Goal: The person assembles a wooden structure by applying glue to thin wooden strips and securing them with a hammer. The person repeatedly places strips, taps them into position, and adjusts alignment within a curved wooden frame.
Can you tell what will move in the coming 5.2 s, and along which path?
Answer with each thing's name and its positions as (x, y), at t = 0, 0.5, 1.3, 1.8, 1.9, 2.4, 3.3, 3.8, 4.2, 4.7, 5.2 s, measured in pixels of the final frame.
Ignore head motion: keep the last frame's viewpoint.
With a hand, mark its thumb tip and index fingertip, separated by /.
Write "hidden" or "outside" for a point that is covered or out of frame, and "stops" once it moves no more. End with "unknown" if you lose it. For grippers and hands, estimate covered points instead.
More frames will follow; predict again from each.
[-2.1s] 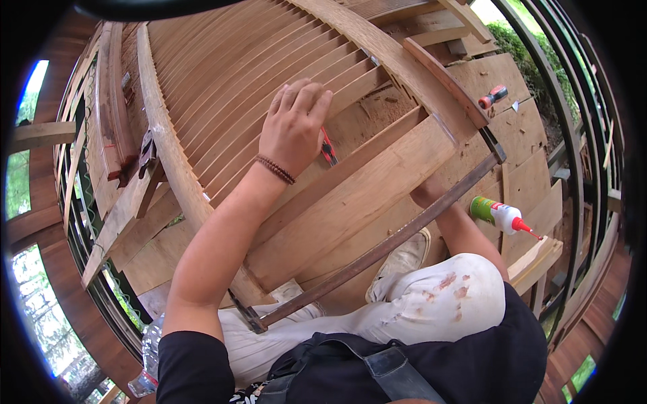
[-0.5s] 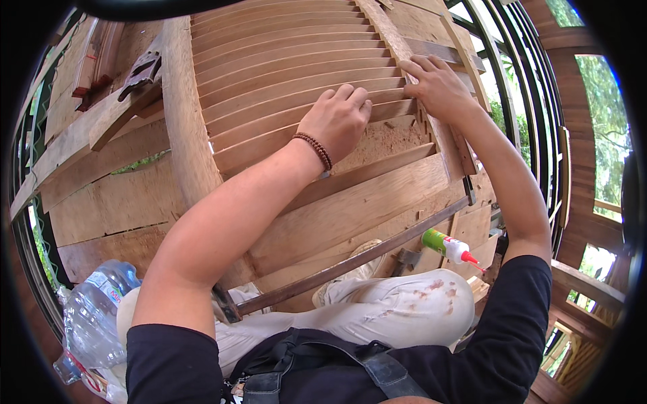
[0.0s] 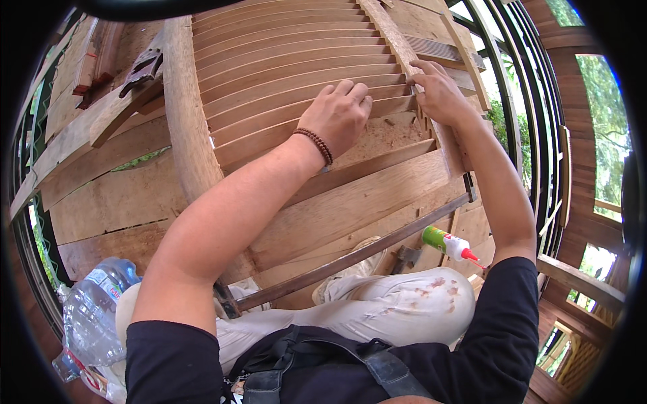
left hand: (358, 111)/(366, 100) (358, 112)/(364, 101) (355, 111)/(361, 102) (361, 120)/(358, 106) (369, 119)/(367, 104) (364, 121)/(367, 106) (363, 120)/(367, 104) (332, 129)/(345, 102) (258, 152)/(264, 114) (184, 126)/(186, 138) (193, 122)/(199, 140)
right hand: (421, 90)/(412, 79) (420, 93)/(412, 83) (419, 111)/(423, 92) (423, 118)/(446, 85) (423, 121)/(445, 86) (414, 123)/(442, 89) (413, 124)/(440, 89) (404, 120)/(418, 98) (301, 144)/(301, 117) (302, 140)/(308, 120) (312, 140)/(315, 122)

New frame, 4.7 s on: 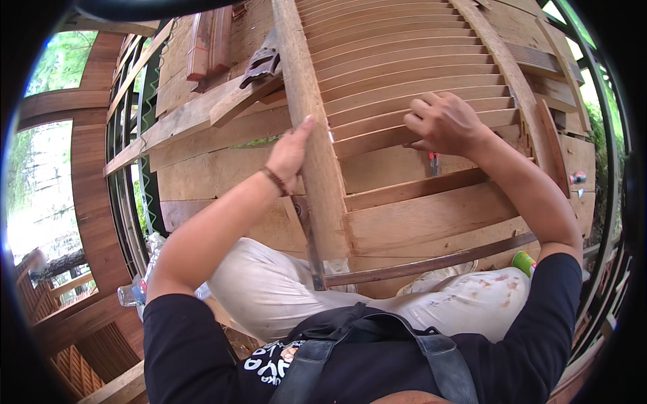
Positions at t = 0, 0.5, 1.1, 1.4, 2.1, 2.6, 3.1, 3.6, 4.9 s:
louvered wooden frame: (406, 93) (415, 100) (414, 98) (410, 97) (410, 98) (418, 101) (422, 87) stops
left hand: (309, 117)/(310, 128) (317, 115)/(323, 131) (309, 116)/(319, 133) (309, 119)/(318, 134) (316, 115)/(316, 130) (318, 109)/(327, 126) (325, 119)/(310, 89) (458, 128)/(467, 106) (468, 128)/(468, 114)
right hand: (416, 142)/(421, 124) (425, 144)/(428, 127) (418, 146)/(418, 125) (418, 145)/(420, 125) (431, 137)/(428, 123) (434, 136)/(435, 127) (475, 143)/(484, 125) (559, 176)/(577, 165) (559, 171)/(571, 171)

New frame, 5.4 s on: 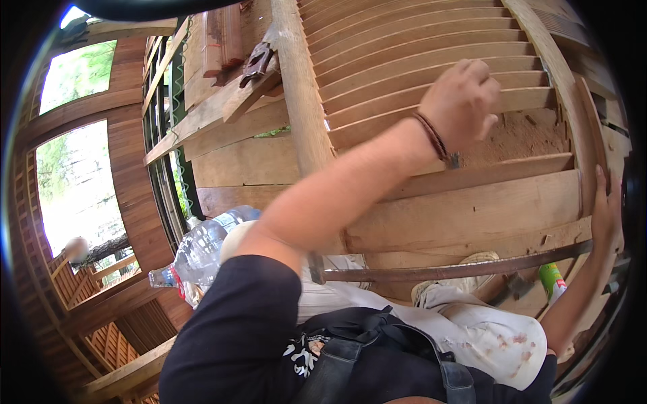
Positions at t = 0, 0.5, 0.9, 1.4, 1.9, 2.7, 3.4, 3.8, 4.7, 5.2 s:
left hand: (489, 118)/(489, 94) (314, 150)/(329, 143) (310, 127)/(315, 121) (297, 111)/(293, 111) (289, 114)/(279, 122) (526, 107)/(512, 52) (470, 100)/(476, 83) (470, 104)/(472, 90) (478, 109)/(476, 94) (484, 111)/(478, 91)
right hand: (602, 170)/(613, 169) (601, 166)/(610, 162) (599, 163)/(609, 159) (597, 165)/(599, 167) (596, 166)/(600, 178) (596, 164)/(600, 179) (594, 161)/(598, 174) (592, 162)/(596, 175) (593, 164)/(598, 180) (596, 164)/(600, 181)

